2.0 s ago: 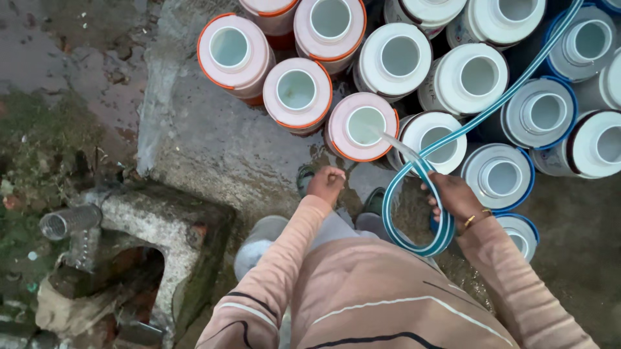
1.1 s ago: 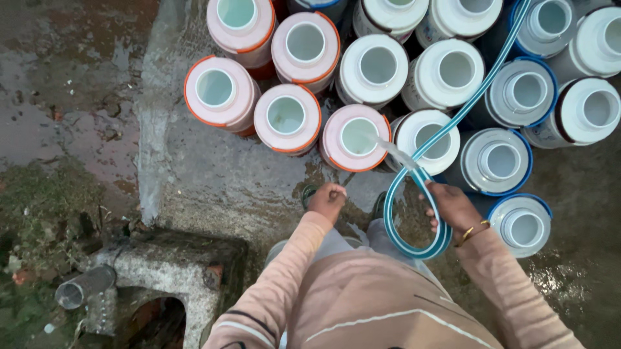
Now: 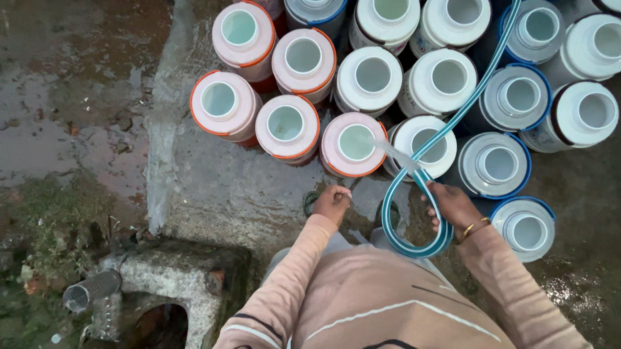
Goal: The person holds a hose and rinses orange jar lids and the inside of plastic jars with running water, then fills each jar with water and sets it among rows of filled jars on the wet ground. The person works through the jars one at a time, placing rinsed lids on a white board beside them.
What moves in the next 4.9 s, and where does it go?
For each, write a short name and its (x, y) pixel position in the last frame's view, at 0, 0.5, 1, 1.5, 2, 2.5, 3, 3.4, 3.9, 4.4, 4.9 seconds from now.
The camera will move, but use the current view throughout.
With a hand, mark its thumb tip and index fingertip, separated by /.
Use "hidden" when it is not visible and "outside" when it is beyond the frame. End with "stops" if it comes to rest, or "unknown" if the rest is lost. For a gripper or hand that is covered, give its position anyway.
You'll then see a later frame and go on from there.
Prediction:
teal striped water hose: (437, 206) (449, 202) (440, 200) (430, 202) (426, 203) (425, 200) (424, 198) (428, 207) (446, 213) (462, 210) (467, 203)
left hand: (349, 195)/(348, 191) (368, 192)/(365, 189) (364, 186)/(363, 184) (362, 189)/(361, 186) (359, 191)/(357, 188) (363, 192)/(362, 190) (373, 199)/(373, 196) (389, 207)/(389, 202) (399, 217)/(400, 210) (396, 219)/(393, 213) (450, 244)/(441, 223)
right hand: (429, 183)/(425, 199) (441, 179)/(435, 196) (433, 177)/(427, 194) (423, 180)/(419, 197) (419, 181)/(415, 197) (419, 178)/(413, 194) (422, 174)/(414, 190) (430, 179)/(423, 195) (454, 188)/(441, 201) (476, 185)/(459, 195) (495, 177)/(472, 182)

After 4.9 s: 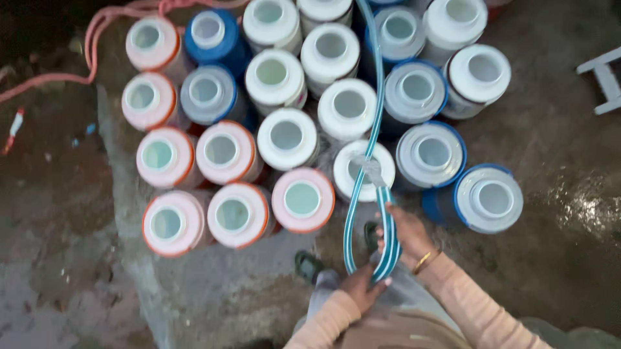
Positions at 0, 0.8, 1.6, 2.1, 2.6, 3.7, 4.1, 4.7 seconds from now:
teal striped water hose: (389, 233) (368, 201) (299, 205) (278, 209) (397, 46) stops
left hand: (389, 284)/(378, 263) (400, 234)/(384, 229) (297, 196)/(288, 196) (260, 139)/(245, 131) (262, 161)/(252, 146) (571, 259)/(572, 248) outside outside
right hand: (389, 205)/(378, 216) (423, 188)/(406, 172) (409, 200)/(400, 200) (386, 233)/(380, 232) (380, 235)/(373, 239) (611, 309)/(601, 299) outside outside

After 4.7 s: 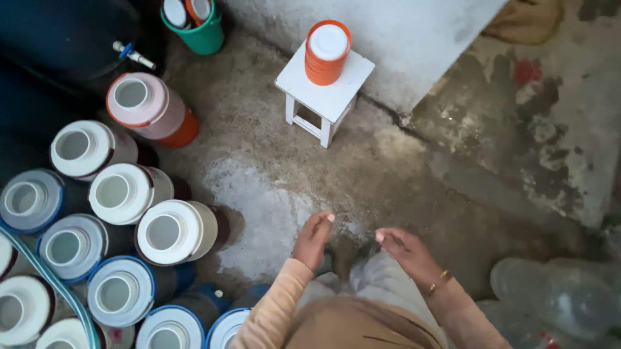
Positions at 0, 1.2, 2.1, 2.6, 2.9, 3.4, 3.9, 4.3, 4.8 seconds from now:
white stool: (323, 87) (323, 87) (345, 101) (333, 167) (333, 240) outside outside outside outside
stack of orange lids: (326, 56) (326, 56) (345, 71) (341, 149) (334, 244) outside outside outside outside
orange lid with white lining: (328, 42) (328, 42) (347, 59) (346, 143) (336, 245) outside outside outside outside
left hand: (330, 222)/(331, 217) (295, 111)/(305, 122) (304, 106)/(304, 122) (324, 227)/(327, 231) outside/(354, 343) outside outside outside outside
right hand: (382, 240)/(376, 236) (391, 58)/(394, 71) (316, 59)/(318, 67) (315, 143)/(314, 148) (310, 232)/(306, 233) outside outside outside outside

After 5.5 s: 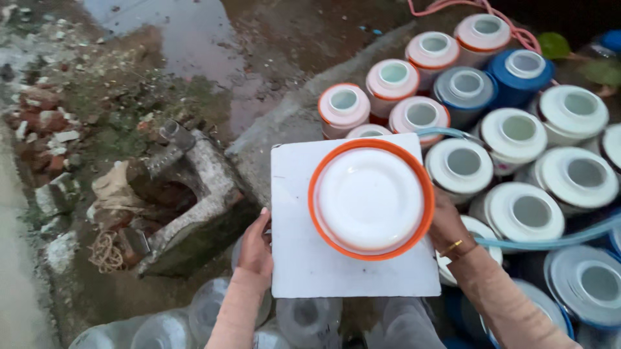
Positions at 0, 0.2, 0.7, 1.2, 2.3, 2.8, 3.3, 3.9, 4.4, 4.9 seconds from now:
teal striped water hose: (505, 245) (505, 245) (505, 245) (505, 245) (505, 245) (505, 245) (405, 187) (384, 184) (375, 172) (367, 196)
white stool: (351, 218) (325, 187) (282, 146) (275, 144) (284, 134) (282, 130) (283, 121) stops
stack of orange lids: (370, 199) (332, 156) (275, 112) (277, 134) (276, 119) (278, 107) stops
orange lid with white lining: (371, 199) (331, 166) (276, 130) (281, 159) (272, 138) (265, 133) (259, 132) (262, 133) (327, 155) (409, 140)
left hand: (265, 211)/(279, 213) (247, 189)/(259, 186) (216, 161)/(228, 162) (233, 138)/(243, 144) (261, 106)/(265, 113) (254, 92)/(256, 98) (272, 116)/(262, 106) (281, 117)/(275, 111) (336, 140)/(335, 137) (406, 117)/(405, 128)
right hand: (409, 194)/(402, 179) (371, 158)/(369, 151) (316, 116)/(317, 115) (309, 143)/(314, 146) (304, 154)/(308, 155) (299, 153)/(310, 152) (384, 151)/(398, 147) (379, 167)/(397, 161) (370, 165)/(377, 167) (362, 191)/(366, 201)

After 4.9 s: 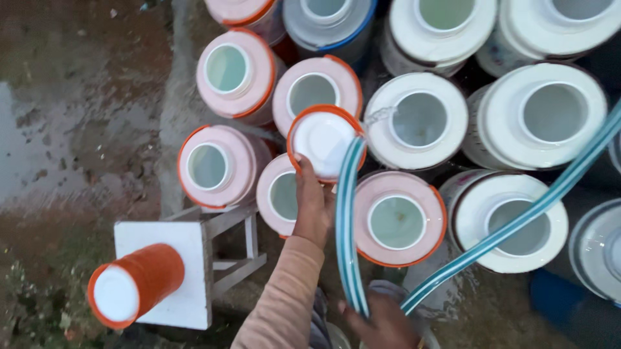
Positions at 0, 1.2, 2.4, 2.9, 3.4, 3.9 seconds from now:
teal striped water hose: (349, 267) (356, 262) (333, 229) (358, 217) (314, 207) (325, 228)
orange lid with white lining: (326, 143) (362, 129) (348, 98) (326, 135) (335, 142) (333, 125)
left hand: (297, 153)/(311, 151) (353, 135)/(349, 125) (308, 121)/(314, 89) (311, 140)/(314, 132) (304, 157)/(308, 139) (314, 123)/(312, 118)
right hand: (344, 308)/(360, 309) (340, 306)/(349, 269) (310, 230)/(322, 228) (336, 210)/(344, 200) (305, 223)/(321, 167) (305, 226)/(322, 217)

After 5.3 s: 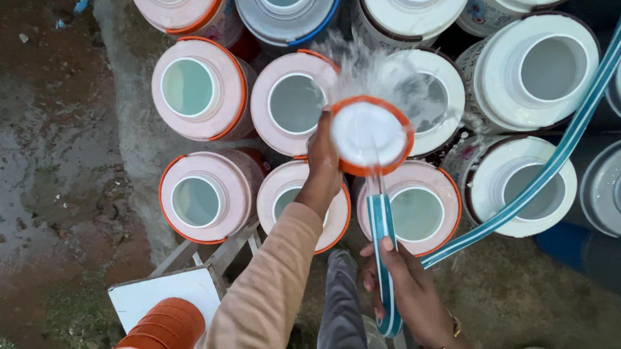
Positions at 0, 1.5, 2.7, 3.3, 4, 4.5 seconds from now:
teal striped water hose: (384, 257) (415, 279) (471, 338) (414, 331) (393, 333) (427, 312)
orange lid with white lining: (369, 136) (380, 132) (377, 130) (253, 221) (306, 204) (304, 204)
left hand: (335, 113)/(343, 112) (359, 135)/(360, 125) (386, 183)/(409, 143) (277, 235)/(240, 223) (324, 231)/(322, 209) (340, 213)/(291, 177)
right hand: (387, 243)/(364, 257) (420, 259)/(395, 277) (471, 323)/(447, 348) (406, 315)/(400, 339) (388, 328)/(387, 343) (427, 308)/(411, 321)

